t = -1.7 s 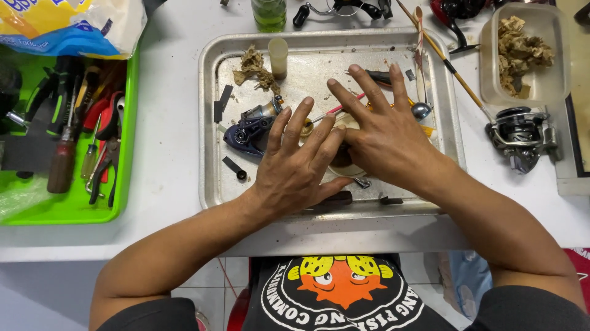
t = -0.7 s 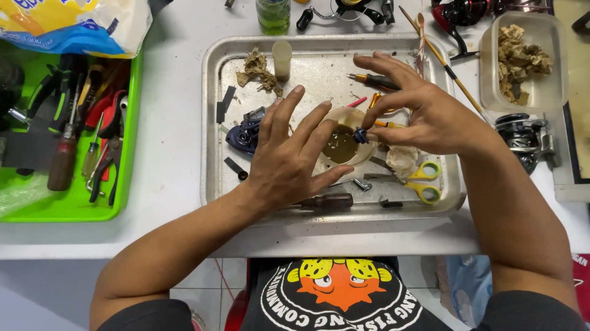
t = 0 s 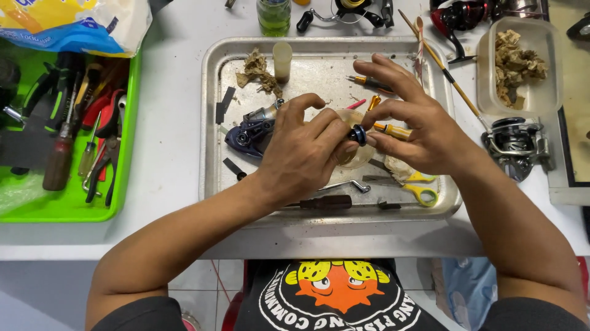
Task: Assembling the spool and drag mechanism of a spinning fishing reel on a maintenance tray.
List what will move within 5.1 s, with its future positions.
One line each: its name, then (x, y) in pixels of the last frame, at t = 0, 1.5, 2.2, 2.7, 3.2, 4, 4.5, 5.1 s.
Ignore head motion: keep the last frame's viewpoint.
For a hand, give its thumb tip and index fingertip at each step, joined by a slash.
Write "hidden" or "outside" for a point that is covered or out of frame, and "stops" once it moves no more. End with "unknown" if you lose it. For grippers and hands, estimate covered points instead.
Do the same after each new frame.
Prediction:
left hand: (356, 145)/(351, 122) (354, 126)/(352, 133) (359, 127)/(356, 135) (358, 128)/(354, 135) (358, 128)/(353, 134) (359, 121)/(354, 129) (360, 125)/(348, 131) (359, 118)/(356, 143)
right hand: (366, 138)/(364, 130) (360, 133)/(365, 127) (365, 133)/(365, 128) (359, 138)/(363, 136) (368, 129)/(362, 144) (367, 126)/(368, 130) (368, 128)/(363, 142) (361, 137)/(368, 132)

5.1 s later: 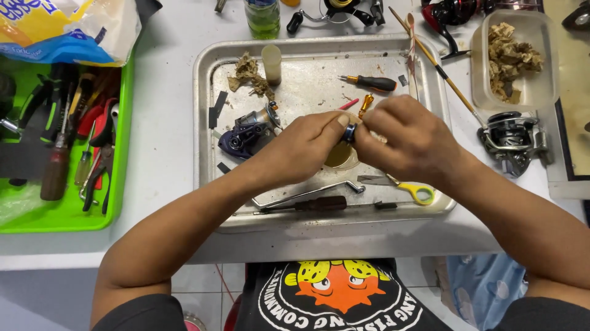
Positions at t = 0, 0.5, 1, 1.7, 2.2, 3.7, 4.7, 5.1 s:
small round black and blue reel knob: (349, 133) (351, 129) (365, 135) (363, 137) (369, 139) hidden hidden (352, 139)
left hand: (348, 118)/(347, 143) (346, 114)/(342, 142) (362, 139)/(350, 133) (360, 143)/(349, 136) (355, 190)/(341, 104) (356, 194)/(343, 133) (351, 186)/(345, 133) (354, 179)/(337, 114)
right hand: (352, 136)/(359, 131) (351, 136)/(361, 125) (368, 124)/(359, 143) (364, 130)/(351, 139) (376, 146)/(365, 146) (356, 148)/(359, 154) (358, 155)/(362, 160) (358, 145)/(344, 121)

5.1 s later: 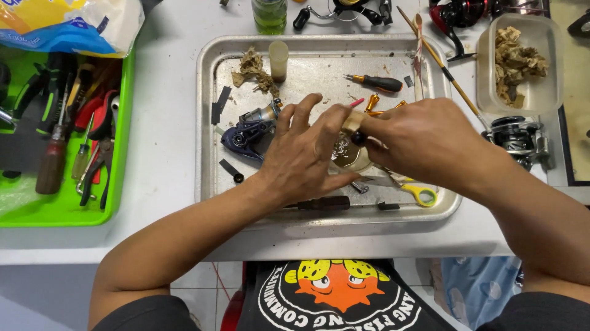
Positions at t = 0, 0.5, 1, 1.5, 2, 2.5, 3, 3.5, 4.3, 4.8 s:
small round black and blue reel knob: (359, 138) (363, 133) (360, 138) (358, 143) (362, 148) (365, 153) (370, 166) (369, 166) hidden hidden
crumpled stained white tissue: (399, 169) (399, 169) (399, 169) (395, 157) (398, 165) (399, 174) (392, 166) (380, 157) (373, 157) (368, 168)
left hand: (360, 179)/(347, 112) (367, 162)/(354, 119) (364, 154)/(359, 124) (354, 160)/(360, 129) (360, 155)/(367, 136) (365, 170)/(365, 143) (364, 178)/(368, 154) (370, 180)/(368, 150) (370, 171)/(370, 164) (359, 187)/(357, 179)
right hand: (365, 144)/(350, 119) (371, 141)/(360, 134) (362, 148)/(348, 138) (396, 173)/(406, 159) (412, 168)/(417, 159) (410, 172)/(418, 169) (399, 156)/(411, 149) (385, 187)/(388, 159) (378, 165)/(382, 148) (375, 166)/(376, 159)

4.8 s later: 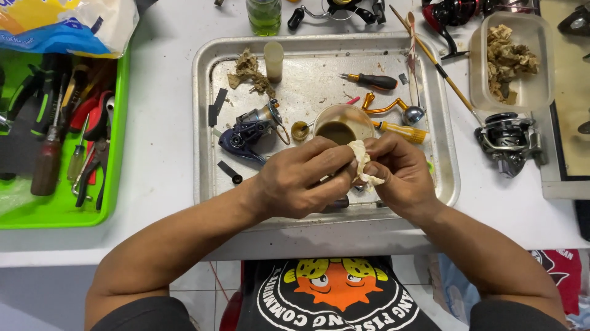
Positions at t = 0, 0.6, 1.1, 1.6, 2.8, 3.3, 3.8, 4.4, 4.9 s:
small round black and blue reel knob: hidden (374, 155) (365, 161) (369, 158) (364, 156) hidden hidden (365, 159) (361, 163)
crumpled stained white tissue: (362, 165) (370, 149) (367, 153) (363, 158) (369, 158) (359, 161) (363, 165) (367, 159) (378, 157)
left hand: (354, 184)/(352, 176) (351, 155)/(356, 140) (360, 169)/(354, 156) (357, 178)/(346, 155) (366, 202)/(352, 151) (356, 168)/(349, 146) (355, 164)/(356, 155) (359, 170)/(358, 139) (356, 168)/(360, 145)
right hand: (370, 164)/(372, 157) (378, 158)/(384, 140) (373, 165)/(380, 151) (387, 155)/(380, 145) (373, 175)/(382, 144) (356, 177)/(367, 150) (355, 172)/(364, 151) (370, 170)/(379, 141) (377, 168)/(371, 152)

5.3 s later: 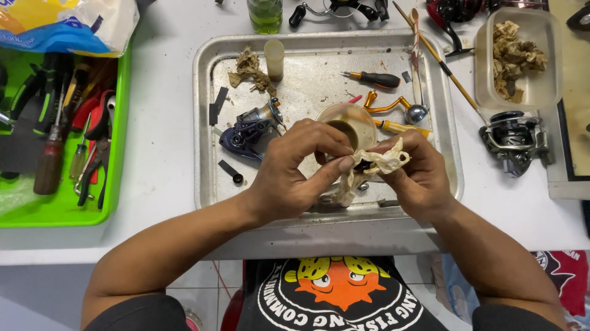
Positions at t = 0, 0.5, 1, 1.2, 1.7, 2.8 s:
crumpled stained white tissue: (377, 164) (385, 159) (385, 163) (386, 163) (382, 170) (379, 177)
left hand: (351, 162)/(352, 155) (368, 186)/(366, 158) (364, 180)/(356, 149) (359, 180)/(356, 149) (362, 179)/(359, 154) (362, 183)/(365, 158)
right hand: (382, 165)/(380, 151) (388, 168)/(382, 156) (380, 174)/(386, 157) (389, 173)/(386, 154) (371, 176)/(379, 156) (376, 185)/(391, 178)

